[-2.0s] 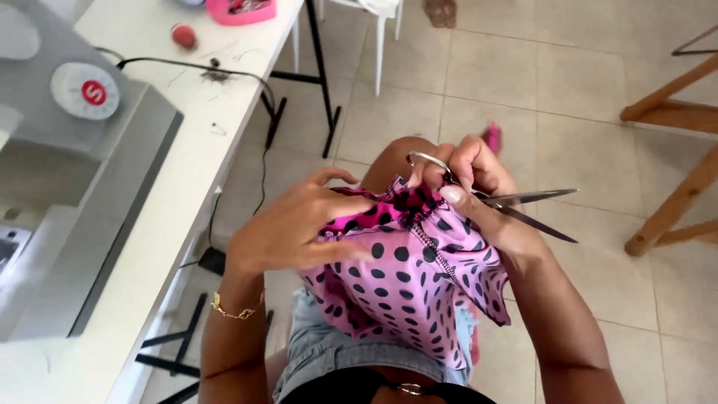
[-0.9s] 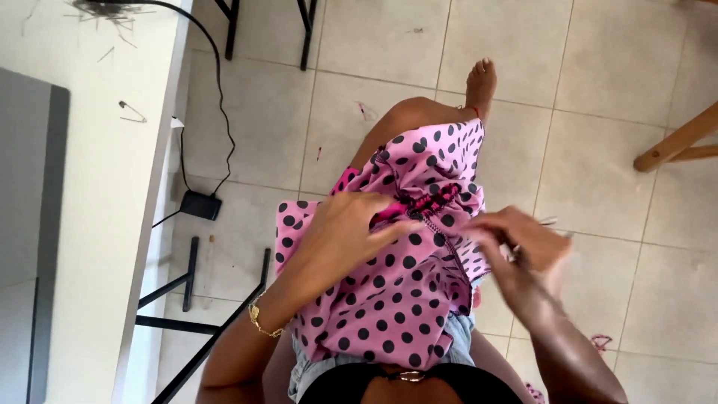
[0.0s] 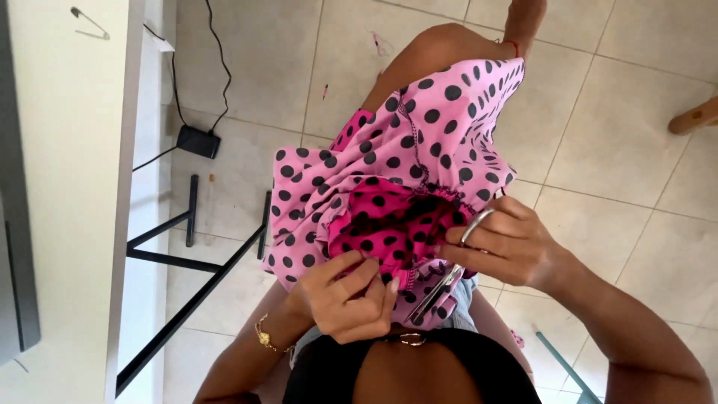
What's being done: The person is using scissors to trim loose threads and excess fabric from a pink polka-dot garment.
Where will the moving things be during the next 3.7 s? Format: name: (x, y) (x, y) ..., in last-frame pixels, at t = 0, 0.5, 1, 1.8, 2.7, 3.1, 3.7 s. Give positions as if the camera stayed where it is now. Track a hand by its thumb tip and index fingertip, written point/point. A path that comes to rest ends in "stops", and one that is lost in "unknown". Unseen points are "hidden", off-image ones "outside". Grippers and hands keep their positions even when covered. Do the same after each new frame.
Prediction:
pink polka-dot garment: (395, 196) (388, 202) (392, 203) (389, 191) (404, 192) (420, 187) (420, 181)
metal scissors: (452, 273) (456, 300) (444, 301) (435, 216) (518, 279) (499, 307) (490, 297)
left hand: (398, 286)/(389, 291) (394, 313)/(398, 309) (385, 308)/(401, 311) (393, 272)/(390, 263) (396, 224)/(434, 222) (450, 239)/(446, 230) (456, 243)/(447, 219)
right hand: (445, 245)/(440, 244) (438, 278)/(443, 282) (418, 280)/(411, 266) (443, 171)/(436, 182) (526, 320)/(497, 264) (534, 376)/(478, 345) (515, 354)/(470, 333)

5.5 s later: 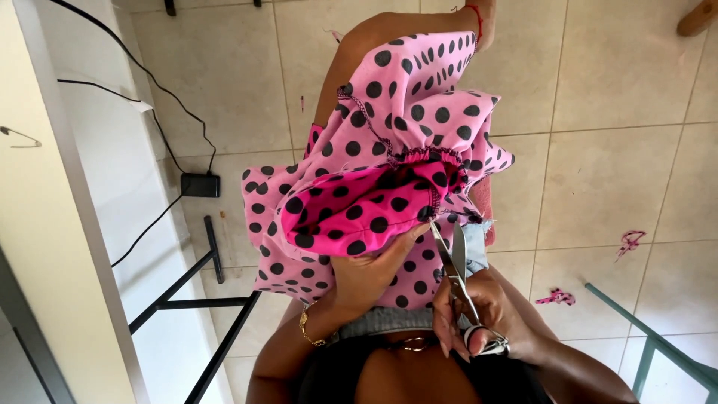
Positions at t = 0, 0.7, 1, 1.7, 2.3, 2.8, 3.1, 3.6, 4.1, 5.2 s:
pink polka-dot garment: (377, 182) (376, 181) (376, 182) (377, 183) (369, 185) (364, 185) (363, 187) (364, 185) (367, 187) (353, 198)
metal scissors: (462, 290) (461, 289) (460, 290) (536, 289) (497, 300) (552, 267) (503, 297) (566, 290) (668, 198) (397, 308)
left hand: (397, 246)/(414, 222) (402, 241)/(412, 218) (418, 240)/(415, 229) (369, 216)/(407, 220) (409, 227)/(413, 218) (406, 229)/(407, 222) (405, 228)/(405, 222) (389, 222)/(398, 217) (410, 234)/(421, 233) (309, 233)/(326, 232)
right hand: (481, 347)/(450, 326) (478, 348)/(450, 325) (477, 347)/(449, 324) (460, 308)/(466, 292) (437, 216)/(465, 257) (442, 215)/(485, 248) (430, 228)/(468, 263) (469, 212)/(509, 243) (633, 166)/(627, 192) (376, 271)/(393, 276)

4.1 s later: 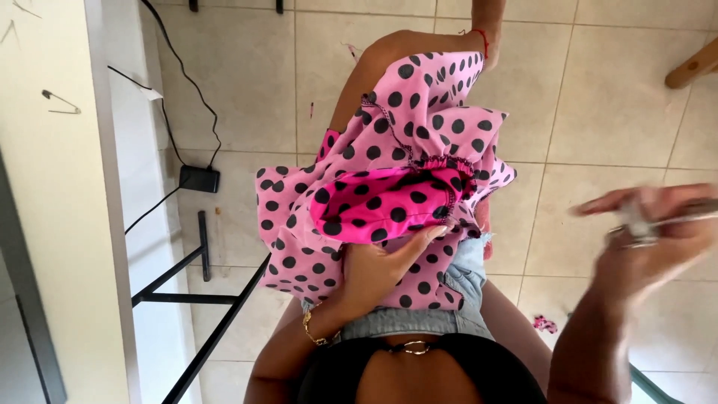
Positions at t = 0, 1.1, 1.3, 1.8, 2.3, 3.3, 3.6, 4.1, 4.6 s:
pink polka-dot garment: (384, 189) (373, 197) (367, 208) (348, 303) (384, 301) (302, 222) (305, 247) outside (417, 352)
metal scissors: (668, 221) (407, 307) (528, 222) hidden outside (478, 197) (437, 138) hidden (667, 146)
left hand: (421, 238)/(433, 237) (326, 228)/(343, 228) (326, 229)/(333, 240) (217, 322)/(233, 241) outside (202, 96)/(199, 35) (236, 106)/outside outside outside/(358, 368)
right hand: (637, 189)/(629, 213) (389, 269)/(406, 276) (430, 226)/(473, 202) (637, 28)/outside (618, 119)/(683, 138) (354, 201)/(408, 104) (368, 142)/(402, 120) outside (561, 138)/(551, 100)

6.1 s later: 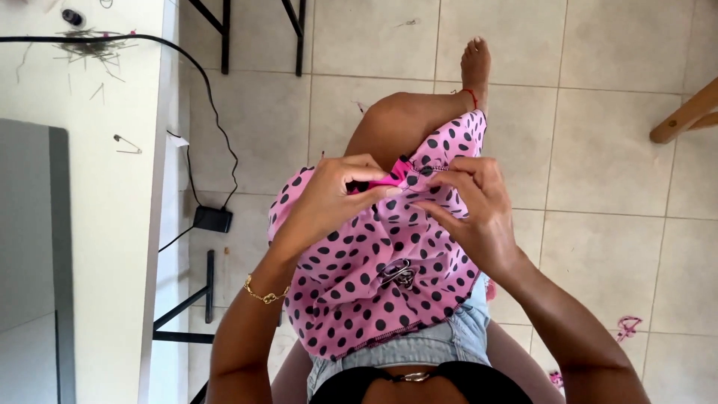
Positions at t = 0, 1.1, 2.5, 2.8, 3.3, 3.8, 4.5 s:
pink polka-dot garment: (381, 247) (376, 254) (373, 256) stops
left hand: (397, 192)/(397, 193) (410, 209)/(397, 206) (373, 221)/(368, 212) (362, 222)/(361, 213) (391, 223)/(382, 209) (388, 217)/(379, 214) (353, 226)/(331, 236)
right hand: (419, 197)/(430, 183) (431, 212)/(423, 212) (433, 154)/(419, 164) (409, 175)/(402, 180) (427, 204)/(424, 208) (405, 166)/(401, 178) (394, 180)/(390, 181)

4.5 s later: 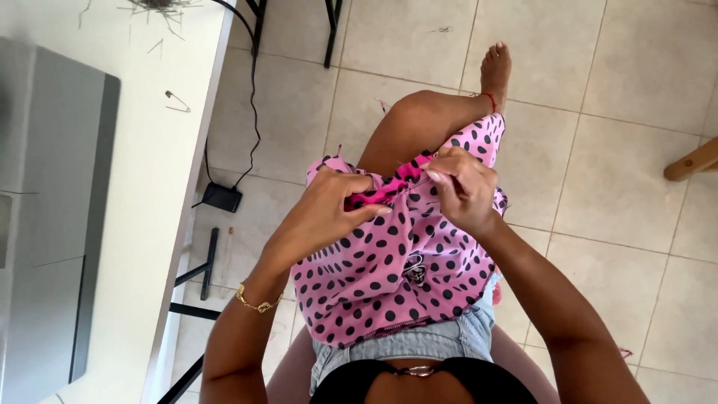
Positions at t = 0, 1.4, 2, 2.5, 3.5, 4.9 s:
left hand: (385, 209)/(362, 216) (431, 210)/(418, 193) (400, 214)/(387, 206) (384, 228)/(376, 216) (382, 224)/(372, 223) (369, 231)/(349, 233)
right hand: (430, 169)/(424, 170) (470, 195)/(463, 188) (434, 200)/(456, 196) (430, 195)/(448, 199) (443, 168)/(442, 189) (410, 193)/(437, 193)

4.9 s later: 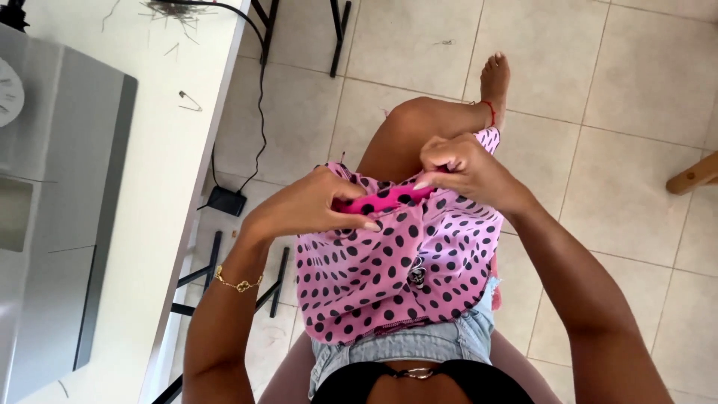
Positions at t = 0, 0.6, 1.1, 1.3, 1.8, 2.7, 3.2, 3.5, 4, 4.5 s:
pink polka-dot garment: (398, 249) (401, 255) (411, 305) (394, 282) (394, 246) (416, 219) (412, 227) (413, 228) (407, 242) (413, 245)
left hand: (372, 228)/(353, 230) (386, 258)/(347, 274) (385, 339)/(366, 339) (367, 241)/(325, 247) (389, 183)/(358, 197) (433, 205)/(400, 226) (414, 211)/(426, 208) (409, 201)/(386, 230) (368, 233)/(387, 228) (354, 258)/(340, 248)
right hand: (413, 192)/(439, 193) (457, 253)/(459, 230) (478, 259)/(483, 233) (515, 193)/(525, 189) (651, 235)/(663, 238) (429, 218)/(436, 211) (578, 187)/(578, 191) unknown

